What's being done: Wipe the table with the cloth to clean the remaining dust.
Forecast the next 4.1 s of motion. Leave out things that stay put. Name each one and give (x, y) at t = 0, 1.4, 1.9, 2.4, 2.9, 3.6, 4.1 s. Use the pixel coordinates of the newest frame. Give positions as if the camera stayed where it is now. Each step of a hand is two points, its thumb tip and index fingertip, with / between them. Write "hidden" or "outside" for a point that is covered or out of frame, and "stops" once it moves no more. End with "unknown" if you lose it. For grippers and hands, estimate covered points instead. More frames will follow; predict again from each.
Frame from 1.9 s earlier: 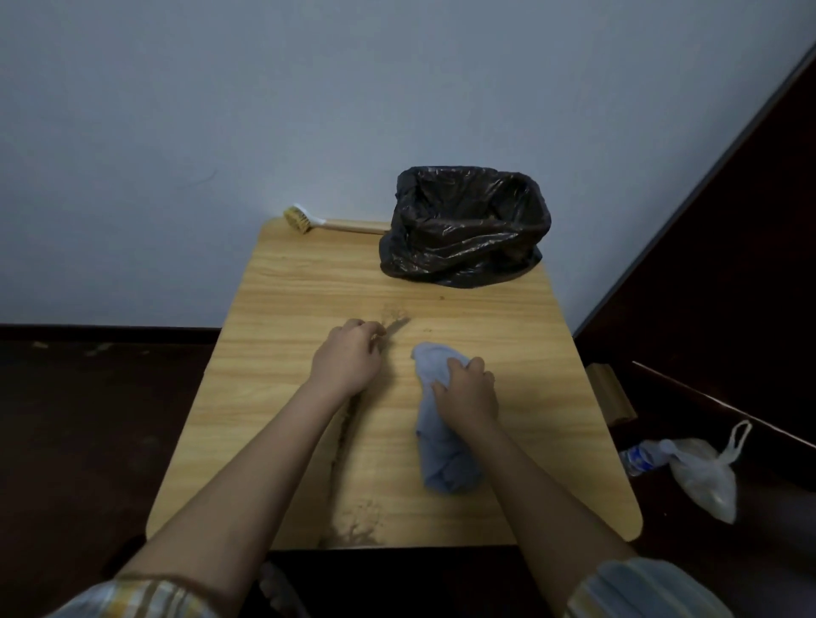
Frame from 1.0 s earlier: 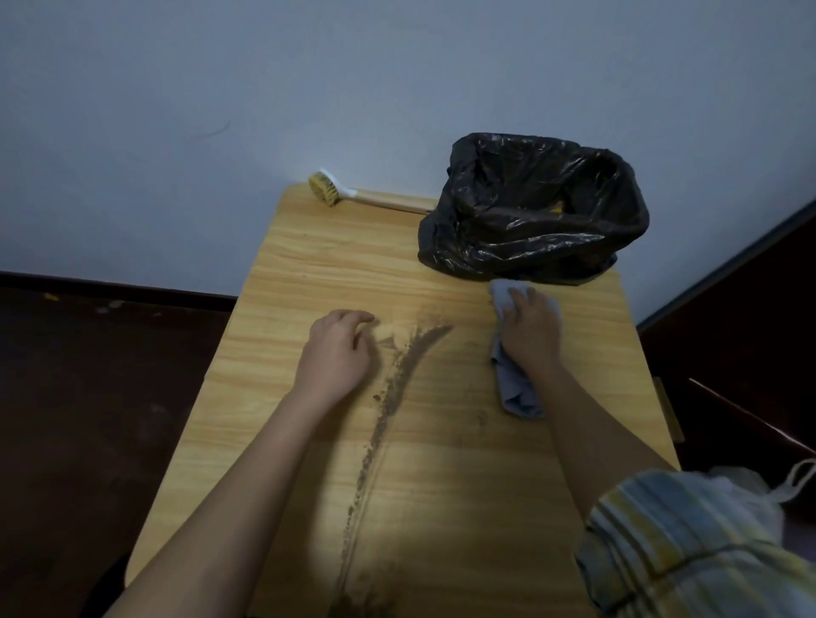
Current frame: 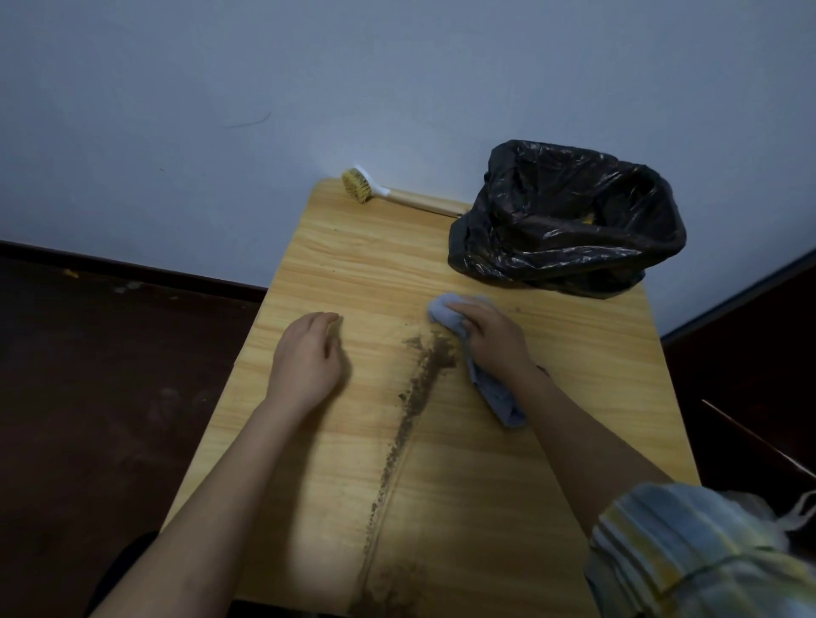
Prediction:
light blue cloth: (479, 364) (458, 378) (503, 376) (490, 409) (612, 464) (528, 483) (651, 523)
left hand: (332, 339)/(333, 314) (352, 360)/(361, 322) (360, 354)/(367, 323) (361, 358)/(364, 325) (389, 385)/(398, 336) (432, 424)/(442, 377) (450, 440)/(461, 390)
right hand: (466, 321)/(451, 303) (437, 343)/(410, 330) (490, 334)/(472, 311) (470, 364)/(442, 344) (601, 402)/(593, 383) (509, 446)/(499, 394) (642, 470)/(646, 423)

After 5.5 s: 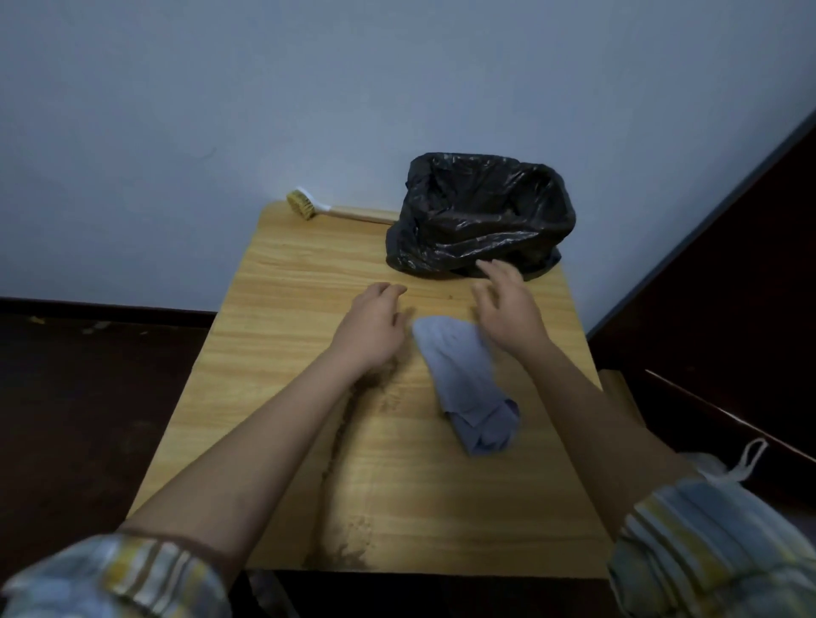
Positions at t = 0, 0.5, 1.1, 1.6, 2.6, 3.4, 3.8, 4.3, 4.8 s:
trash bin with black liner: (481, 215) (484, 214) (486, 203) (382, 192) (192, 462) (181, 610) outside outside outside
left hand: (400, 311)/(402, 281) (457, 231)/(462, 203) (461, 215)/(449, 184) (336, 213)/(369, 161) outside/(27, 588) outside outside outside outside
right hand: (478, 281)/(481, 258) (514, 233)/(513, 211) (515, 217)/(503, 187) (452, 210)/(431, 161) (335, 444)/(343, 389) (272, 596)/(314, 561) outside/(313, 610) outside outside

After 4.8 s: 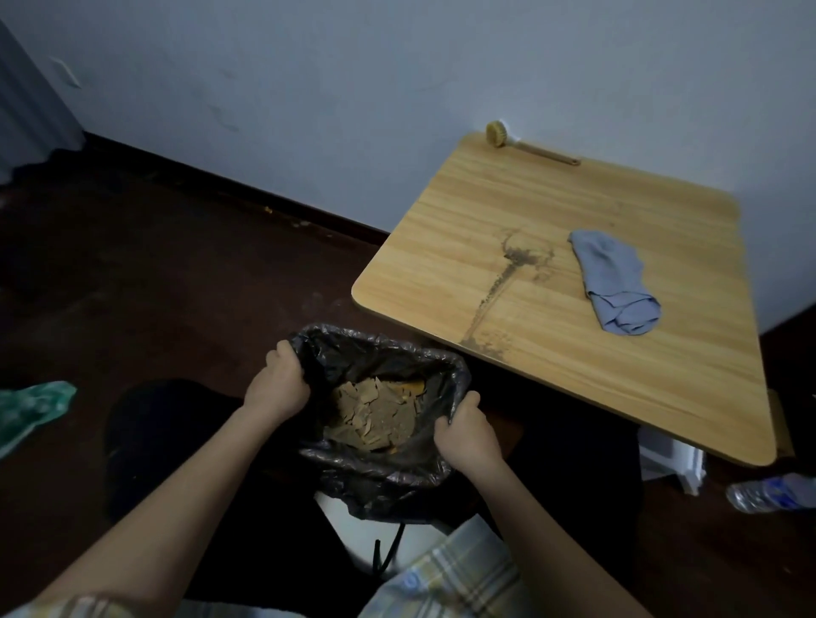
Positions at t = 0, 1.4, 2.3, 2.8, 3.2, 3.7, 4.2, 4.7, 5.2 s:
light blue cloth: (613, 283) (613, 283) (591, 270) (544, 270) (544, 263) (511, 294) (563, 310) (515, 329) (507, 335)
trash bin with black liner: (379, 418) (456, 430) (457, 430) (452, 429) (450, 426) (453, 427) (453, 420) (459, 414) (460, 412)
left hand: (298, 374)/(290, 364) (402, 379)/(394, 372) (398, 388)/(394, 381) (397, 388)/(386, 376) (395, 386)/(387, 369) (396, 390)/(390, 379) (396, 378)/(388, 373) (399, 369)/(391, 366) (400, 362)/(392, 359)
right hand: (440, 415)/(458, 407) (557, 364)/(552, 355) (585, 247)/(592, 236) (543, 232)/(532, 217) (543, 233)/(538, 217) (511, 271)/(478, 270) (564, 274)/(547, 260) (509, 301)/(486, 288) (499, 314)/(475, 301)

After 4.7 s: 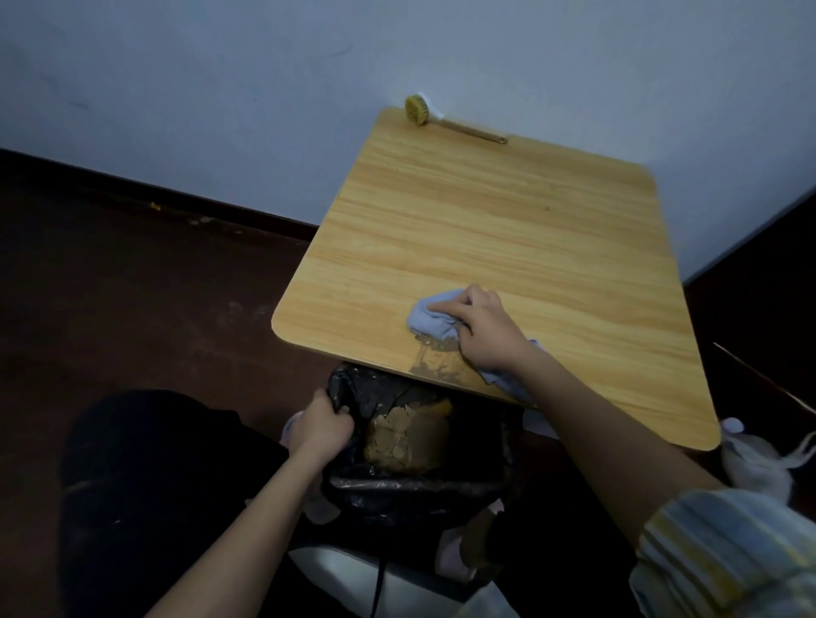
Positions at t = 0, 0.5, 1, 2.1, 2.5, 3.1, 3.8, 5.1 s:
light blue cloth: (467, 342) (461, 353) (460, 362) (470, 414) (506, 350) (455, 288) (442, 372) (408, 391)
trash bin with black liner: (418, 443) (419, 440) (416, 438) (405, 448) (416, 443) (407, 434) (420, 450) (395, 447)
left hand: (343, 405)/(333, 401) (343, 397)/(333, 392) (340, 395)/(331, 390) (339, 394)/(328, 393) (342, 393)/(329, 393) (332, 392)/(323, 389) (346, 400)/(336, 397) (328, 395)/(318, 392)
right hand: (458, 313)/(431, 300) (450, 331)/(421, 318) (448, 342)/(418, 327) (437, 416)/(415, 414) (503, 333)/(481, 309) (439, 266)/(439, 244) (431, 361)/(404, 351) (416, 390)/(378, 366)

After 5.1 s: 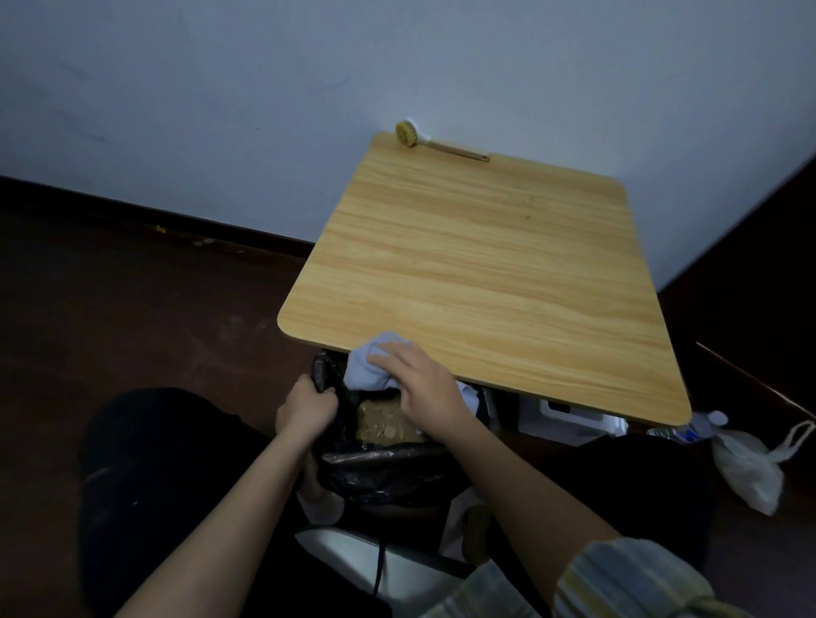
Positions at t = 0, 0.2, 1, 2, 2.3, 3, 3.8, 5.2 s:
light blue cloth: (402, 373) (416, 407) (405, 337) (441, 283) (416, 271) (383, 221) (341, 225) (303, 376)
trash bin with black liner: (393, 436) (383, 433) (292, 368) (275, 286) (290, 277) (286, 242) (292, 239) (290, 426)
left hand: (329, 388)/(320, 386) (319, 390)/(309, 389) (226, 357)/(213, 358) (234, 263)/(224, 265) (260, 256)/(254, 259) (243, 219)/(232, 221) (248, 221)/(241, 225) (214, 390)/(204, 384)
right hand: (409, 377)/(374, 356) (421, 421)/(387, 405) (399, 334)/(401, 298) (447, 269)/(457, 242) (403, 259)/(424, 229) (384, 205)/(387, 179) (332, 210)/(317, 197) (294, 375)/(264, 353)

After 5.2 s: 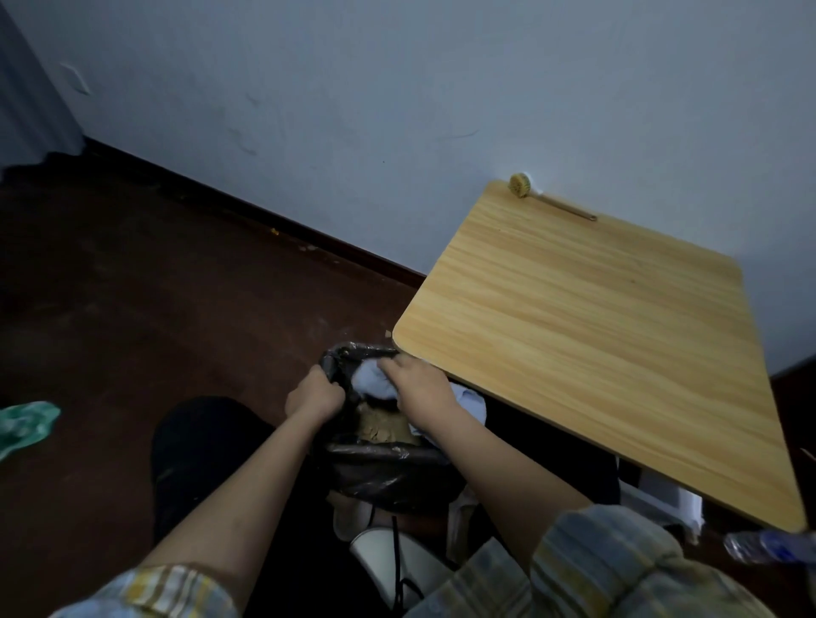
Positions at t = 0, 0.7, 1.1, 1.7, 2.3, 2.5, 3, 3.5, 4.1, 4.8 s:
light blue cloth: (411, 389) (467, 330) (485, 278) (540, 237) (480, 210) (528, 237) (442, 230) (426, 190) (551, 218) (579, 246)
trash bin with black liner: (386, 431) (380, 370) (383, 295) (429, 238) (423, 234) (426, 234) (410, 238) (358, 202) (461, 204) (490, 240)
left hand: (333, 383)/(322, 376) (328, 338)/(313, 333) (344, 276)/(330, 276) (402, 222)/(392, 223) (399, 213)/(389, 214) (397, 215)/(388, 216) (374, 219)/(365, 221) (307, 181)/(294, 183) (404, 166)/(392, 168) (452, 213)/(417, 191)
right hand: (404, 386)/(381, 360) (465, 305)/(448, 285) (497, 253)/(490, 234) (540, 211)/(552, 210) (471, 200)/(467, 182) (528, 224)/(531, 207) (429, 220)/(421, 206) (425, 169)/(415, 149) (552, 164)/(567, 153) (596, 198)/(599, 192)

